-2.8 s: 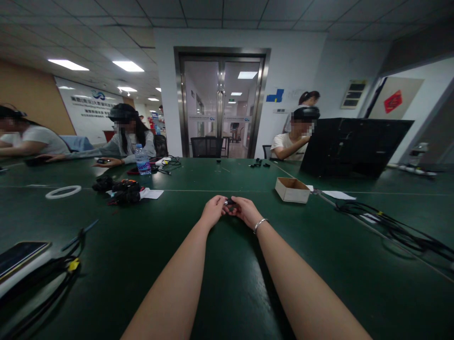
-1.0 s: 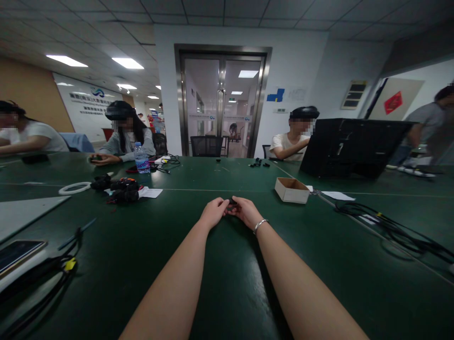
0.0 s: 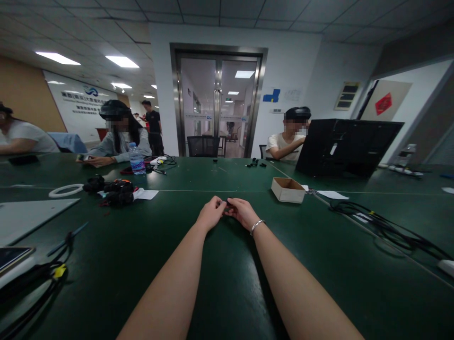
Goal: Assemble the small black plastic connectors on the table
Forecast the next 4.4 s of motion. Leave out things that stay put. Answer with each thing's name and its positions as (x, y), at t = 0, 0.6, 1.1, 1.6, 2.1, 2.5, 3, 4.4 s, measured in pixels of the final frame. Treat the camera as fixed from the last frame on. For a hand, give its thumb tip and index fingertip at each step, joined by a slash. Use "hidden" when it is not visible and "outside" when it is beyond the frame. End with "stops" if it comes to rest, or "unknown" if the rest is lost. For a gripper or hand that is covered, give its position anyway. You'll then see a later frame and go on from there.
left hand: (226, 202)/(224, 206) (226, 202)/(224, 206) (225, 203)/(223, 202) (224, 200)/(224, 204) (225, 204)/(222, 199) (223, 201)/(223, 202) (223, 199)/(223, 201) (217, 194)/(217, 200)
right hand: (226, 199)/(228, 203) (226, 199)/(228, 203) (226, 199)/(228, 202) (227, 199)/(228, 203) (226, 198)/(228, 203) (228, 199)/(231, 197) (227, 200)/(228, 197) (218, 206)/(221, 202)

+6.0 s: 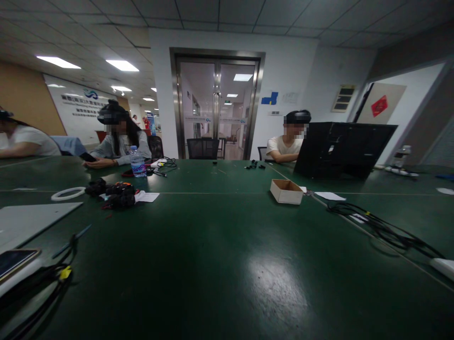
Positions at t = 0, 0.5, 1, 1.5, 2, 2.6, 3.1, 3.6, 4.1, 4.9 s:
small black plastic connector: hidden (304, 237) (223, 211) (229, 209) (229, 207) stops

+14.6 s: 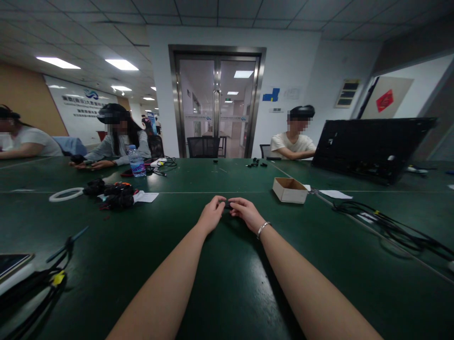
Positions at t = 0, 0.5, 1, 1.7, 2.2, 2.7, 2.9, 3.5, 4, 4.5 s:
right hand: (229, 205)/(229, 201) (230, 205)/(229, 201) (229, 205)/(229, 201) (230, 205)/(229, 201) (229, 205)/(229, 201) (230, 205)/(229, 202) (229, 204)/(229, 201) (229, 204)/(229, 201) (230, 203)/(229, 201) (224, 216)/(227, 210)

